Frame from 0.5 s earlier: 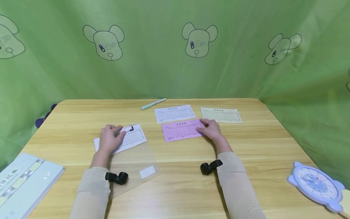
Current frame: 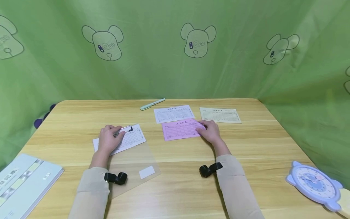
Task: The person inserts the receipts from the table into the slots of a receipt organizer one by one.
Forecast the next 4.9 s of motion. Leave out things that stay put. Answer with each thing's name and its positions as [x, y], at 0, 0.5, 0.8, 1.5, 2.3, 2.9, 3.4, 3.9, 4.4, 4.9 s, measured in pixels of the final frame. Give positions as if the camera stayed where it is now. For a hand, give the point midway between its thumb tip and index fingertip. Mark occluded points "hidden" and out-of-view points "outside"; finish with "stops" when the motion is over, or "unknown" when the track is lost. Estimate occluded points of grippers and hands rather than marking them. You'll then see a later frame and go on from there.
pink receipt: [183, 129] [184, 131] [184, 131] [178, 129] [147, 143] [130, 148] [126, 145] [125, 143] [121, 141] [121, 139]
right hand: [206, 125] [208, 125] [210, 125] [205, 125] [175, 131] [158, 136] [152, 137] [150, 137] [149, 134] [149, 132]

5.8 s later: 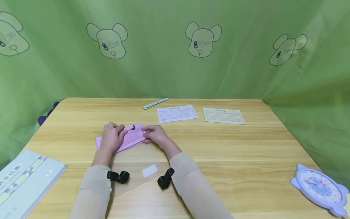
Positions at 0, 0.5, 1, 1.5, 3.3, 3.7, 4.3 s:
right hand: [152, 132] [155, 134] [175, 124] [210, 115] [244, 113] unknown

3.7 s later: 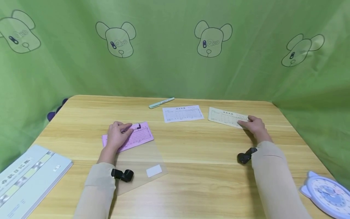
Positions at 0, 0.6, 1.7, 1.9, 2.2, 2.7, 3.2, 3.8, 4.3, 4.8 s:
pale yellow receipt: [229, 118] [228, 119] [237, 121] [239, 118] [237, 113] [209, 112] [182, 120] [161, 137] [148, 141] [137, 145]

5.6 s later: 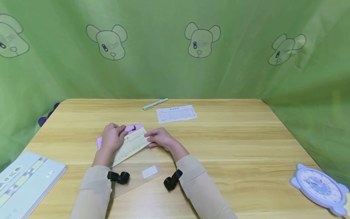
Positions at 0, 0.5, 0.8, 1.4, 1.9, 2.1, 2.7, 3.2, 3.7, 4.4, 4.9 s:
pale yellow receipt: [130, 145] [129, 144] [129, 143] [127, 141] [124, 138] stops
right hand: [155, 137] [155, 136] [155, 134] [154, 133] [152, 132] [151, 132] [152, 132] [158, 132] [181, 116] [197, 106] [197, 109]

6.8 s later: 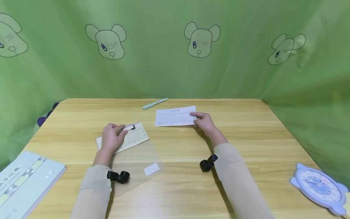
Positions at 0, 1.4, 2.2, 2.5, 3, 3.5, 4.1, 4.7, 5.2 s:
white receipt: [176, 116] [145, 137] [131, 143] [129, 142] [127, 140] [125, 138] stops
right hand: [200, 118] [172, 132] [157, 136] [155, 136] [154, 135] [152, 132] [151, 131] [153, 134] [156, 139]

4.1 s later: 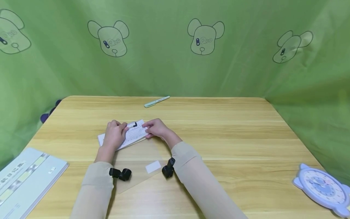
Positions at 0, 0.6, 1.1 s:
right hand: [153, 129] [155, 132] [158, 137]

